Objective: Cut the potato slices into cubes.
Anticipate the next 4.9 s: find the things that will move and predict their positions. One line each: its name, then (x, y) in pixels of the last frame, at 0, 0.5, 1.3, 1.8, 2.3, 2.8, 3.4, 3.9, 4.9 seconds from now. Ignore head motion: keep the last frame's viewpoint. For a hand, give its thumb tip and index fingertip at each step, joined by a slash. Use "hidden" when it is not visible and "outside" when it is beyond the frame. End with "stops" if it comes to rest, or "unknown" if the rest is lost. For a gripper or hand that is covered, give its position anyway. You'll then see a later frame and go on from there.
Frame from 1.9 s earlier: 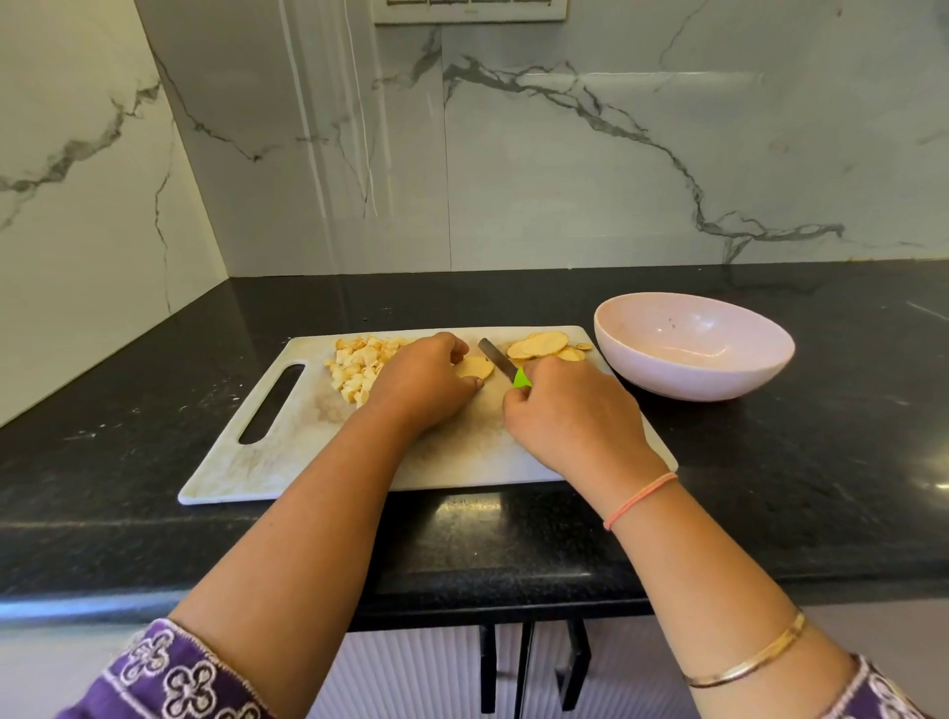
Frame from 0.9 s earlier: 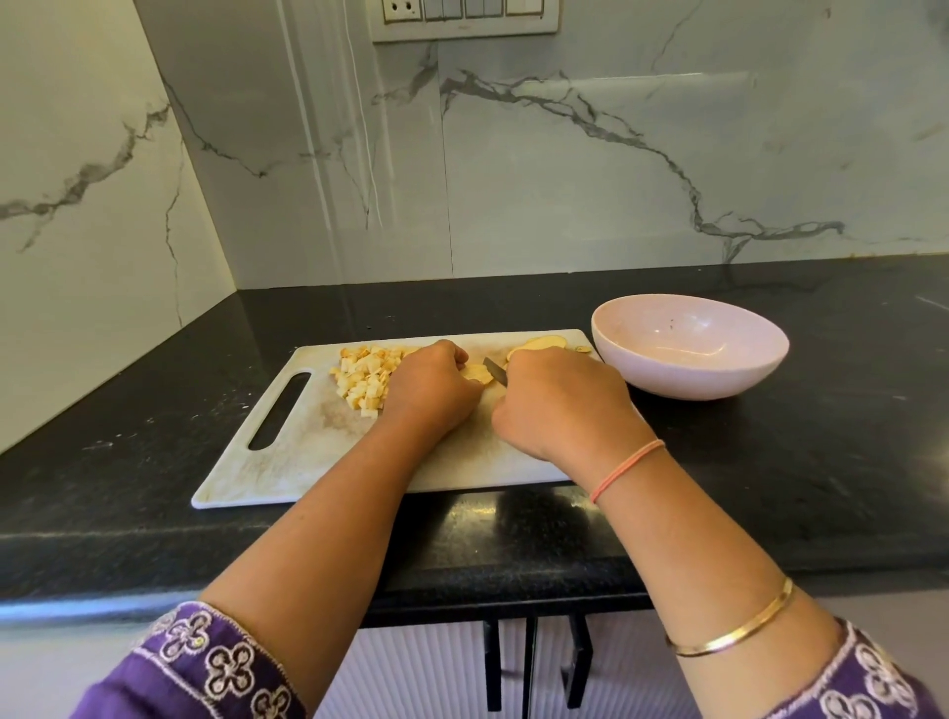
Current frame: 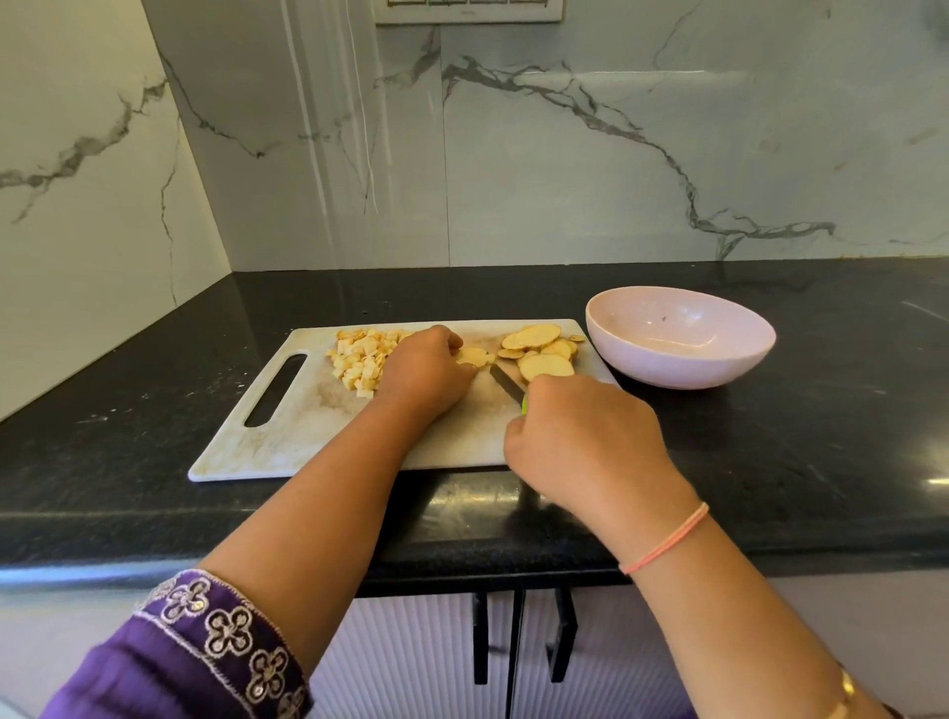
green-handled knife: (519, 396) (491, 356) (514, 364) (477, 361) (473, 372) (497, 399) (542, 353) stops
left hand: (470, 358)/(456, 334) (471, 357)/(461, 336) (455, 366)/(447, 332) (447, 360)/(445, 327) (451, 366)/(444, 332) (447, 361)/(444, 328) (489, 360)/(488, 335) (434, 327)/(450, 319) (483, 339)/(478, 351)
right hand: (515, 402)/(538, 423) (494, 361)/(494, 363) (517, 368)/(532, 384) (479, 362)/(484, 368) (471, 393)/(477, 401) (491, 401)/(511, 420) (551, 355)/(538, 365) stops

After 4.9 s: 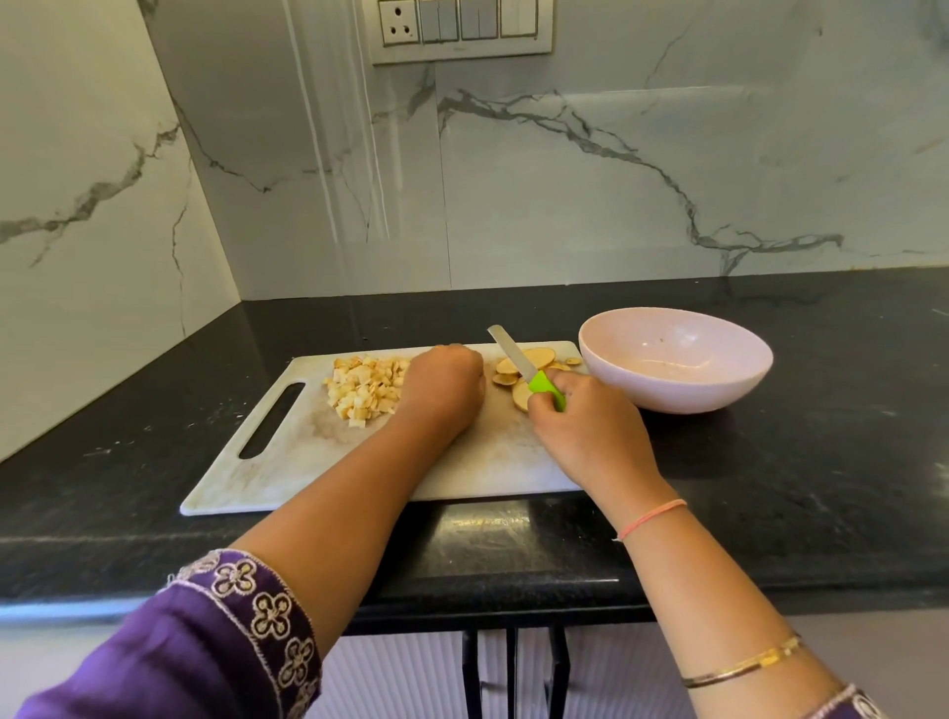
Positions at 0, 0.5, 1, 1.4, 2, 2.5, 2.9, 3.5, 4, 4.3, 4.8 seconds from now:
potato slice: (504, 379) (504, 379) (504, 379) (504, 379) (504, 379) (504, 379) (505, 376) (488, 377) (467, 385) stops
left hand: (476, 364)/(472, 377) (417, 343)/(438, 334) (431, 352)/(435, 362) (406, 348)/(431, 333) (417, 336)/(423, 324) (480, 361)/(477, 334) (518, 369)/(497, 336) (472, 365)/(475, 350) (468, 384)/(481, 367) (487, 386)/(470, 372) (477, 386)/(472, 350)
right hand: (542, 383)/(532, 388) (542, 377)/(537, 362) (543, 380)/(534, 385) (544, 377)/(539, 370) (547, 381)/(542, 377) (549, 377)/(546, 378) (549, 376)/(551, 375) (549, 377)/(549, 377) (542, 381)/(535, 382) (536, 386)/(532, 386) (531, 382)/(526, 383)

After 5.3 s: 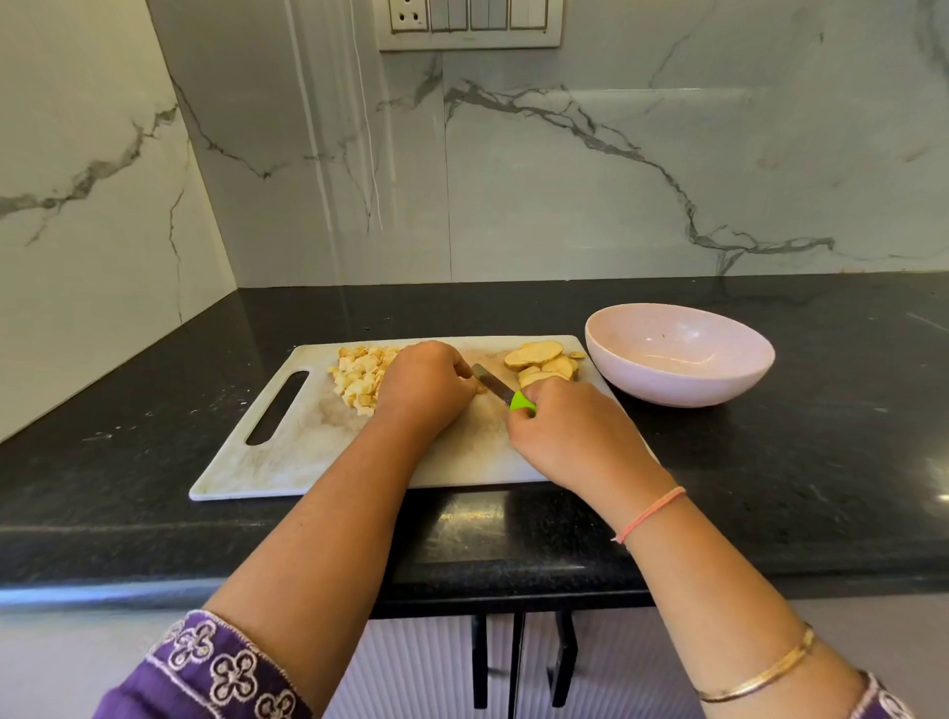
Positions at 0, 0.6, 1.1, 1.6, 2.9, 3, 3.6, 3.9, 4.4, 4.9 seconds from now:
green-handled knife: (513, 397) (502, 390) (537, 386) (541, 392) (545, 381) (548, 383) (548, 381) (536, 391) (519, 396) (503, 397)
left hand: (469, 371)/(469, 367) (469, 376)/(470, 381) (481, 372)/(475, 359) (484, 371)/(478, 354) (467, 366)/(471, 348) (467, 364)/(469, 342) (473, 393)/(490, 363) (475, 388)/(483, 373) (467, 378)/(472, 373) (466, 377)/(470, 381)
right hand: (516, 400)/(532, 427) (511, 395)/(520, 406) (543, 386)/(559, 406) (546, 395)/(560, 414) (545, 382)/(558, 403) (547, 384)/(558, 404) (548, 385)/(560, 405) (535, 391)/(561, 415) (521, 399)/(539, 427) (501, 398)/(514, 416)

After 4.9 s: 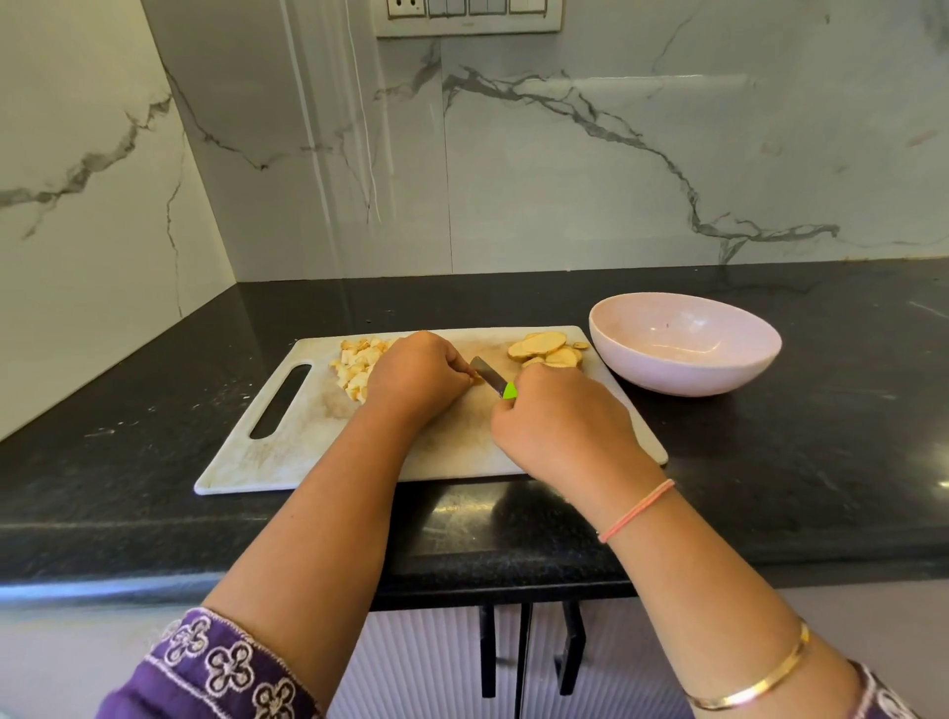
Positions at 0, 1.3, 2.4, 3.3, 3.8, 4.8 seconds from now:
green-handled knife: (504, 387) (497, 407) (542, 352) (550, 342) (555, 340) (546, 341)
potato slice: (537, 344) (537, 344) (537, 344) (537, 344) (537, 335) (492, 321)
left hand: (465, 368)/(469, 371) (447, 357)/(455, 363) (411, 351)/(439, 338) (492, 327)/(489, 318) (529, 344)/(522, 327) (473, 321)/(471, 318)
right hand: (502, 388)/(516, 405) (487, 412)/(504, 426) (552, 364)/(536, 378) (560, 350)/(540, 363) (566, 354)/(555, 376) (553, 354)/(538, 367)

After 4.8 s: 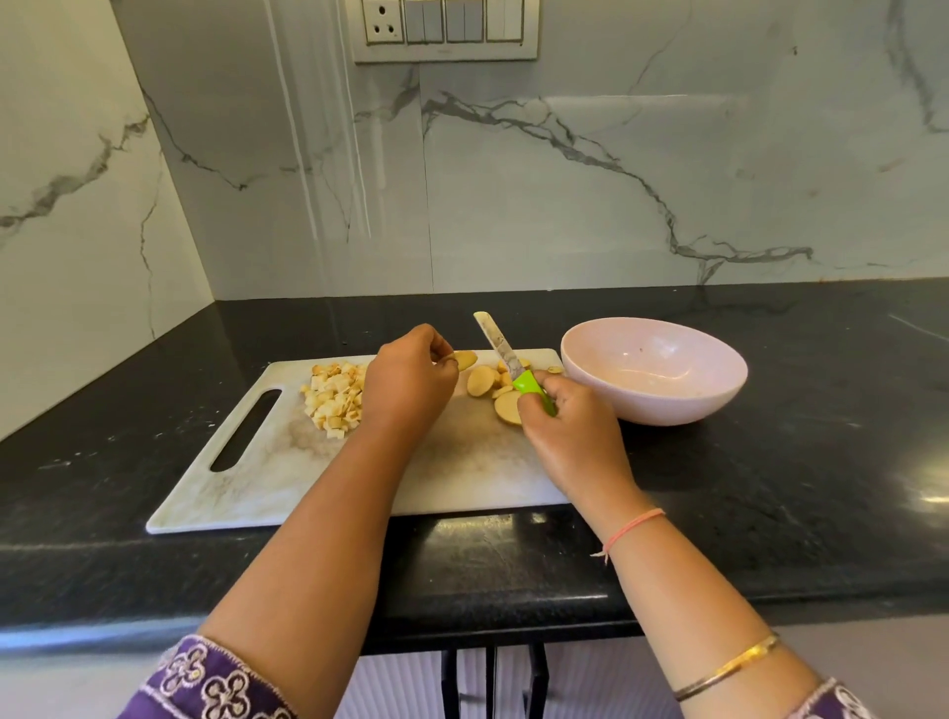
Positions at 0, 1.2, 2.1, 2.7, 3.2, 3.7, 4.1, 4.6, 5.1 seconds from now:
green-handled knife: (519, 375) (512, 384) (477, 416) (447, 415) (440, 436) (460, 433) (442, 421) (438, 435) (449, 480)
potato slice: (458, 360) (449, 398) (437, 416) stops
left hand: (448, 352)/(446, 349) (460, 396)/(453, 375) (440, 418)/(436, 376) (439, 418)/(444, 400) (433, 416)/(431, 392) (424, 412)/(433, 382) (418, 414)/(415, 373) (423, 412)/(411, 370) (412, 408)/(417, 374)
right hand: (526, 388)/(511, 401) (522, 395)/(510, 378) (472, 420)/(487, 436) (449, 435)/(451, 434) (437, 467)/(435, 464) (459, 434)/(475, 457) (442, 429)/(446, 437) (431, 461)/(429, 462) (441, 490)/(454, 510)

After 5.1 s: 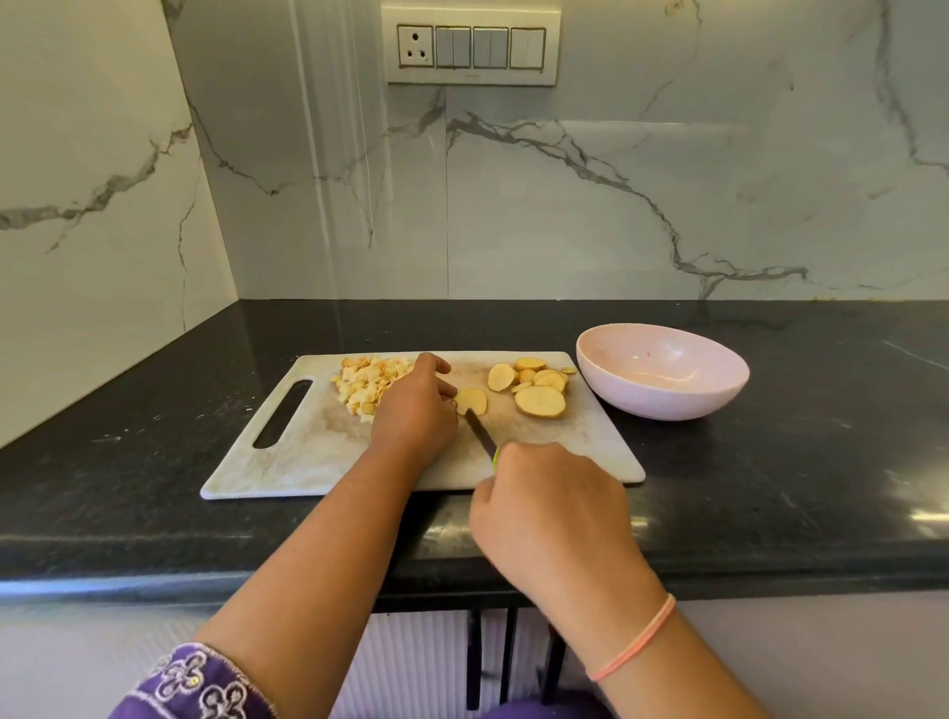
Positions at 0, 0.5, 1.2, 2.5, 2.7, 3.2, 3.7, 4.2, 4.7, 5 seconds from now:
green-handled knife: (491, 448) (536, 412) (519, 427) (500, 436) (516, 413) (487, 410) (492, 392) (476, 422) (488, 422) (475, 414)
left hand: (441, 396)/(445, 365) (497, 387)/(462, 348) (477, 396)/(473, 379) (469, 398)/(471, 413) (468, 400)/(476, 395) (467, 394)/(449, 362) (468, 406)/(451, 362) (464, 402)/(445, 362) (451, 401)/(444, 354) (446, 398)/(445, 396)
right hand: (483, 457)/(496, 474) (531, 413)/(543, 433) (514, 429)/(536, 461) (494, 442)/(519, 464) (511, 407)/(526, 428) (483, 410)/(501, 424) (496, 395)/(503, 403) (468, 432)/(476, 443) (487, 419)/(508, 444) (473, 411)/(481, 419)

